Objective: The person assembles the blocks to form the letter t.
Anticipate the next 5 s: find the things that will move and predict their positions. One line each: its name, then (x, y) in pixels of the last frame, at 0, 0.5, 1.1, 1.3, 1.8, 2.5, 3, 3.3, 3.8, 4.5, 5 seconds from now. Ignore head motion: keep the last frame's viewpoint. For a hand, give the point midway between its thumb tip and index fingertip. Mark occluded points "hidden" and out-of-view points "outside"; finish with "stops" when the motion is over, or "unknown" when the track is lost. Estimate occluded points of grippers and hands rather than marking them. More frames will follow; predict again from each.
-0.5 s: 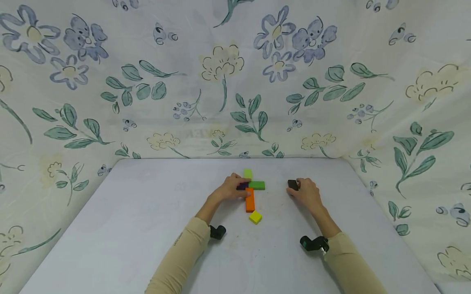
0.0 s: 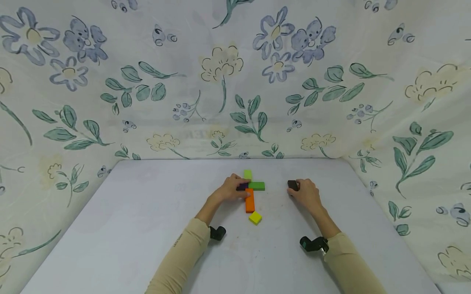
dark brown rectangular block: (293, 185) (292, 185) (291, 188) (290, 188) (284, 192) (281, 202) (279, 208) (279, 211) (276, 215) (273, 220) (273, 221)
right hand: (286, 186) (286, 186) (284, 188) (282, 189) (275, 192) (272, 202) (269, 209) (269, 212) (266, 215) (263, 222) (262, 223)

